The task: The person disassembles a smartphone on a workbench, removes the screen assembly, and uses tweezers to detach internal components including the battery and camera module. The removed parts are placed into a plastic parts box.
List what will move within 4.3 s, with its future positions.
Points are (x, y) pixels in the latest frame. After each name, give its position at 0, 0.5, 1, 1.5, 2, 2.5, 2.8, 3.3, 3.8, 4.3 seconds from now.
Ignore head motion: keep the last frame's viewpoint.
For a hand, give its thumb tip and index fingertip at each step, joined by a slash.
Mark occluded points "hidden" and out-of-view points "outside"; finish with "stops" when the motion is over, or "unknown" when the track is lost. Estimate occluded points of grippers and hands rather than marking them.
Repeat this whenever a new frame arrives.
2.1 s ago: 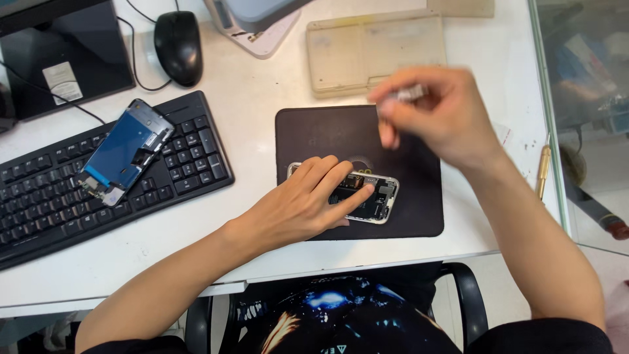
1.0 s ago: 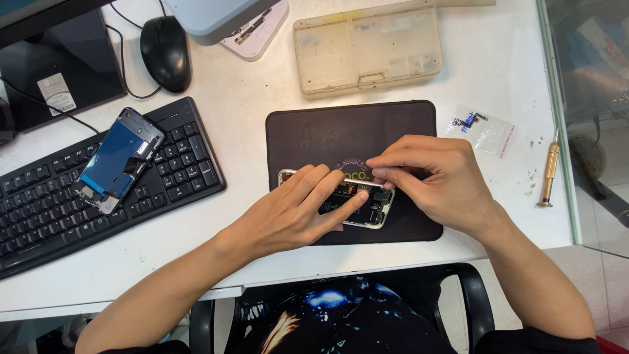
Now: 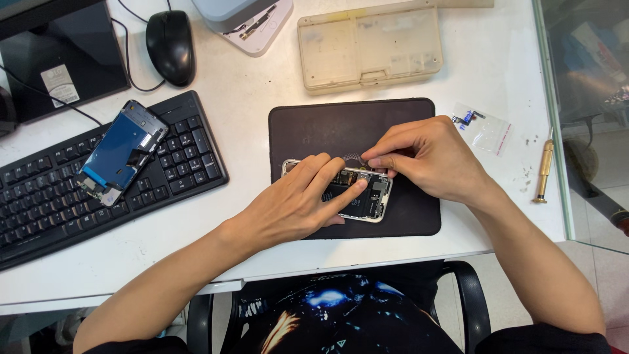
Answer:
SIM ejector pin with twisted tie: (372, 165) (377, 150) hidden hidden hidden hidden hidden (398, 149) stops
SIM tray with card: hidden hidden hidden hidden hidden hidden (361, 168) (375, 130) (377, 124) (377, 124)
left hand: (342, 226)/(366, 181) (340, 226)/(365, 179) (343, 226)/(360, 185) (341, 226)/(359, 183) (342, 226)/(361, 181) (342, 227)/(361, 180) (341, 226)/(360, 181) (342, 228)/(356, 180) (342, 228)/(355, 171) (342, 228)/(350, 165)
right hand: (380, 158)/(367, 157) (382, 143)/(373, 141) (380, 162)/(374, 153) (373, 173)/(365, 169) (366, 166)/(360, 160) (364, 170)/(369, 163) (359, 168)/(360, 163) (377, 124)/(378, 123) (388, 106)/(386, 92) (430, 67)/(418, 52)

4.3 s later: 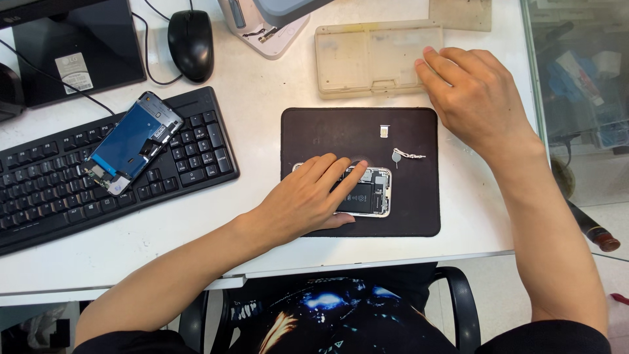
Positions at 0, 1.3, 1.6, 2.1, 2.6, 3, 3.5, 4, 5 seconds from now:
left hand: (349, 226)/(361, 165) (353, 224)/(352, 173) (349, 224)/(350, 173) (349, 223)/(348, 171) (351, 220)/(361, 172) (353, 219)/(360, 169) (356, 204)/(351, 148) (353, 214)/(344, 138) (353, 213)/(341, 138)

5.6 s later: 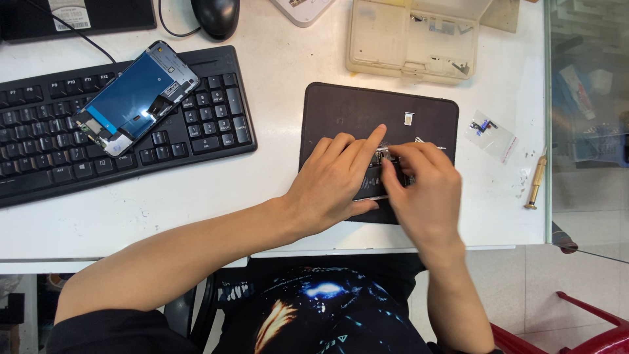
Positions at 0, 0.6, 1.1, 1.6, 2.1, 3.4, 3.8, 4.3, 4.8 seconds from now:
left hand: (372, 209)/(380, 130) (366, 214)/(378, 163) (366, 216)/(378, 164) (366, 217)/(380, 164) (364, 217)/(377, 165) (365, 219)/(385, 165) (365, 219)/(382, 164) (365, 220)/(382, 169) (366, 220)/(384, 170)
right hand: (386, 162)/(390, 150) (392, 175)/(392, 163) (390, 177)/(396, 163) (393, 174)/(398, 164) (392, 176)/(392, 160) (396, 179)/(395, 163) (396, 177)/(395, 164) (395, 178)/(394, 164) (399, 167)/(398, 164)

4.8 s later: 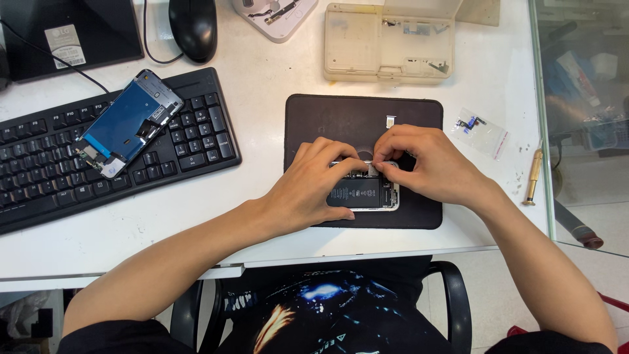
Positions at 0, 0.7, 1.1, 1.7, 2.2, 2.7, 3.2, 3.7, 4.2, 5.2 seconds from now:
right hand: (379, 169)/(378, 165) (375, 165)/(378, 165) (375, 166)/(376, 165) (371, 179)/(373, 169) (372, 179)/(377, 169) (376, 177)/(380, 168) (384, 176)/(382, 158) (377, 180)/(372, 164) stops

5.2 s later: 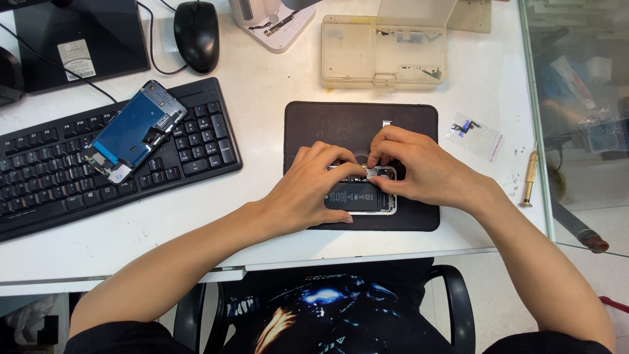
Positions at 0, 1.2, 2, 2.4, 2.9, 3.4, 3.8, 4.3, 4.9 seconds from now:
opened white smartphone: (347, 190) (348, 190) (365, 193) (381, 225) (381, 221) (381, 221) (381, 221) (381, 221) (354, 195)
left hand: (350, 227)/(363, 177) (349, 226)/(361, 174) (355, 227)/(367, 169) (373, 252)/(392, 204) outside/(552, 343) outside outside (405, 233)/(417, 210) (353, 231)/(367, 173)
right hand: (373, 181)/(376, 169) (372, 182)/(377, 173) (521, 234)/(529, 227) (575, 226)/(571, 225) (501, 158)/(501, 152) (470, 141)/(479, 129) (489, 126)/(501, 117) (542, 142)/(545, 137) (548, 308)/(539, 296)

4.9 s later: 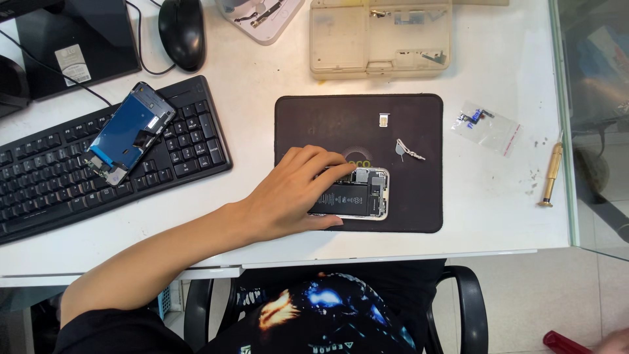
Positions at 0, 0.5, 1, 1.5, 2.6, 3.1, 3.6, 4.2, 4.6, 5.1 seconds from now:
curved metal tweezers: hidden hidden (410, 169) (386, 166) (382, 182) (388, 177) (375, 177) (374, 177) (375, 180) (378, 181)
left hand: (340, 226)/(352, 167) (336, 233)/(352, 173) (334, 235)/(349, 172) (334, 237)/(347, 173) (334, 239)/(347, 174) (336, 239)/(347, 173) (335, 236)/(346, 182) (337, 237)/(348, 188) stops
right hand: (574, 303)/(565, 291) (418, 200)/(396, 165) (401, 180)/(385, 162) (391, 185)/(388, 169) (389, 198)/(384, 187) (396, 190)/(395, 178) (388, 184)/(385, 173) (390, 187)/(383, 177) stops

